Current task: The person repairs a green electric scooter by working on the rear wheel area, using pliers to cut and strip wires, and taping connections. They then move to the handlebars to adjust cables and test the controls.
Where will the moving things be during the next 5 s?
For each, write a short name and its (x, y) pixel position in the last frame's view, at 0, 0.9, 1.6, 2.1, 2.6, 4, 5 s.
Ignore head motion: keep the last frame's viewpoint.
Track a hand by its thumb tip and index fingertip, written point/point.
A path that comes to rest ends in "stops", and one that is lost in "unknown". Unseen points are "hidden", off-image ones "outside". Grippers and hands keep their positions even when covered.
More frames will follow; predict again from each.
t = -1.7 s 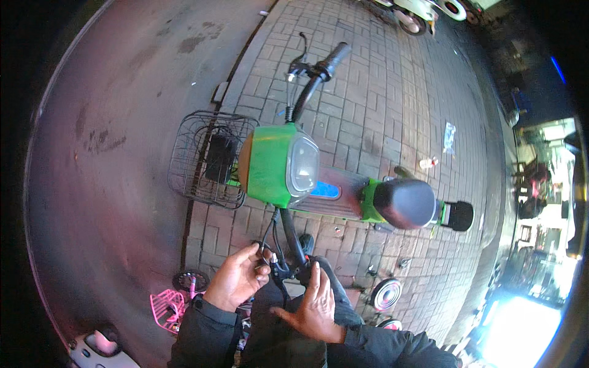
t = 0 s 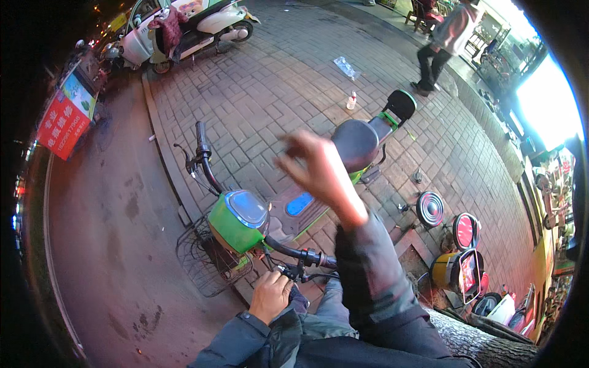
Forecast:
thin steel brake cable: (268, 261) (275, 270) (270, 267) (274, 267) (270, 259) (278, 279) (273, 296)
left hand: (292, 283)/(287, 282) (294, 287)/(295, 287) (289, 288)/(284, 287) (288, 285)/(287, 288) (272, 281)/(277, 277) (268, 283)/(270, 282) (262, 295)/(256, 290)
right hand: (281, 173)/(287, 153) (319, 287)/(327, 277) (310, 285)/(319, 283) (313, 282)/(323, 281) (296, 294)/(300, 286) (304, 284)/(285, 292) (301, 289)/(285, 303)

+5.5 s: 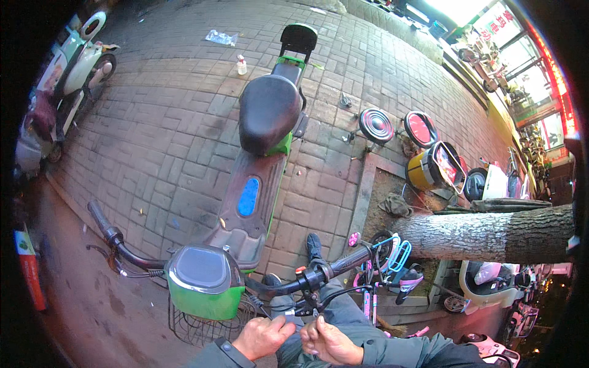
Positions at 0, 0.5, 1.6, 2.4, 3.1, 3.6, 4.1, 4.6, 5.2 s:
thin steel brake cable: (298, 331) (300, 337) (317, 322) (293, 344) (298, 349) (314, 357) (320, 329) (296, 343) (322, 353)
left hand: (291, 333)/(281, 333) (286, 339)/(271, 335) (277, 341)/(267, 342) (282, 339)/(272, 338) (274, 344)/(259, 343) (285, 339)/(270, 335) (280, 331)/(271, 327) (279, 333)/(264, 328) (286, 331)/(282, 327)
right hand: (320, 314)/(311, 336) (322, 314)/(330, 335) (324, 319)/(329, 345) (324, 323)/(328, 349) (331, 322)/(348, 341) (349, 332)/(320, 337) (314, 349)/(294, 363) (333, 324)/(341, 348) (349, 323)/(323, 328)

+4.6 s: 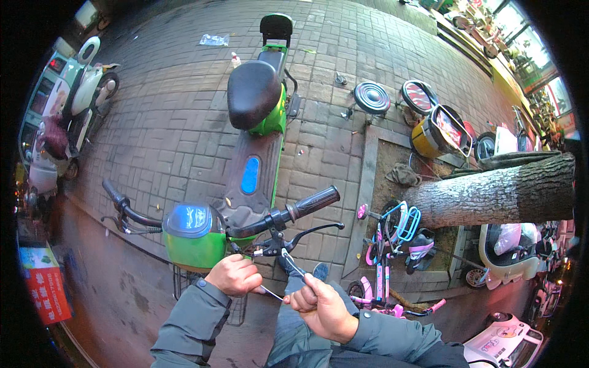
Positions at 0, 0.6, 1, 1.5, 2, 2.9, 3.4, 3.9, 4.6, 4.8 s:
thin steel brake cable: (275, 294) (307, 312) (309, 277) (288, 266) (289, 270) (282, 325) (348, 298) (313, 286) (328, 314) (329, 286)
left hand: (264, 288)/(248, 281) (270, 285)/(265, 281) (281, 300)/(273, 304) (272, 303)/(260, 302) (289, 316)/(273, 323) (274, 330)/(257, 339) (300, 317)/(302, 309) (276, 309)/(258, 304) (289, 320)/(278, 316) (285, 292)/(272, 296)
right hand: (308, 272)/(318, 300) (332, 276)/(307, 283) (295, 301)/(281, 296) (304, 282)/(304, 305) (312, 270)/(325, 290) (320, 270)/(333, 301) (342, 320)/(315, 316) (334, 308)/(336, 337) (392, 270)/(388, 289) (372, 301)/(342, 286)

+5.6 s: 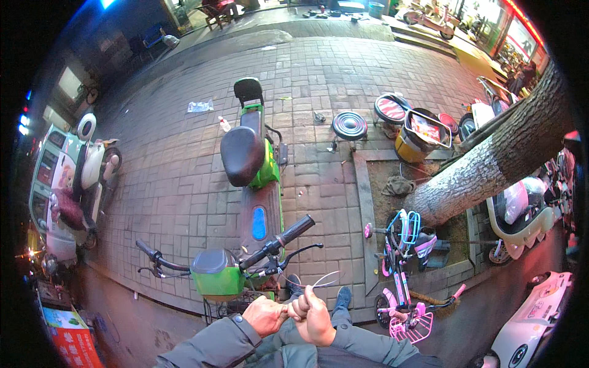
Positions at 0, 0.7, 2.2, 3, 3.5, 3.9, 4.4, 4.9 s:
thin steel brake cable: (324, 280) (329, 278) (333, 303) (308, 234) hidden hidden hidden hidden
left hand: (288, 313)/(280, 315) (296, 313)/(293, 313) (320, 312)/(308, 308) (295, 221)/(290, 223) (265, 208)/(262, 211) (313, 91)/(310, 93) (300, 70)/(298, 72) (300, 64)/(296, 67)
right hand: (309, 285)/(308, 310) (321, 274)/(317, 302) (357, 295)/(342, 302) (418, 97)/(373, 95) (363, 70)/(350, 74) (342, 74)/(342, 81) (353, 85)/(358, 93) (350, 85)/(354, 90)

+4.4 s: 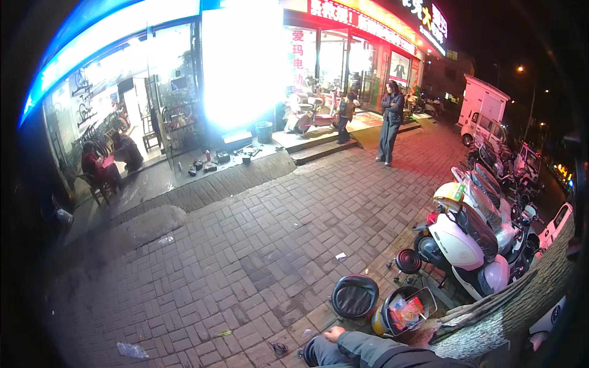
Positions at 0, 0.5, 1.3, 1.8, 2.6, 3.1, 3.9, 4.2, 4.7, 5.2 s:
left hand: outside (243, 345)/(239, 346) (230, 294)/(227, 296) (235, 270)/(232, 275) unknown
right hand: (322, 334)/(329, 336) (304, 313)/(311, 314) (323, 274)/(328, 278) (308, 258)/(310, 262) (348, 248)/(348, 252) (376, 219)/(375, 223) (372, 179)/(372, 181) (364, 174)/(364, 176) (316, 155)/(317, 158) (277, 155)/(278, 157)

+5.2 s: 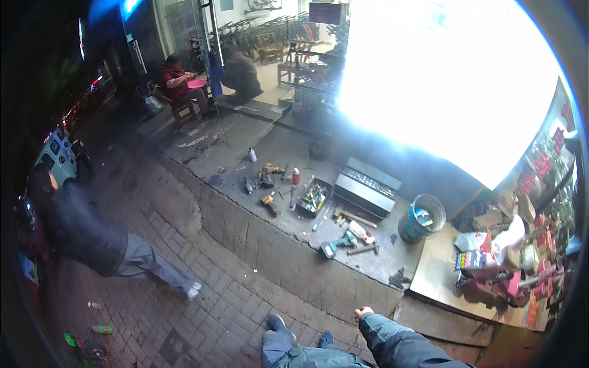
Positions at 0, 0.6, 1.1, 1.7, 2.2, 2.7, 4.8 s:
pair of gray work gloves with orange cuffs: hidden (323, 147) (323, 147) (321, 148) (313, 136) (241, 153) (188, 238)
left hand: (271, 356)/(267, 356) (216, 256)/(214, 258) (223, 250)/(219, 254) (224, 255)/(220, 260) (261, 177)/(263, 182) (231, 148)/(235, 151) (186, 241)/(186, 241)
right hand: (355, 312)/(357, 312) (337, 232)/(342, 234) (314, 172)/(317, 174) (319, 151)/(325, 145) (313, 137)/(314, 136) (250, 147)/(250, 149) (184, 237)/(186, 235)

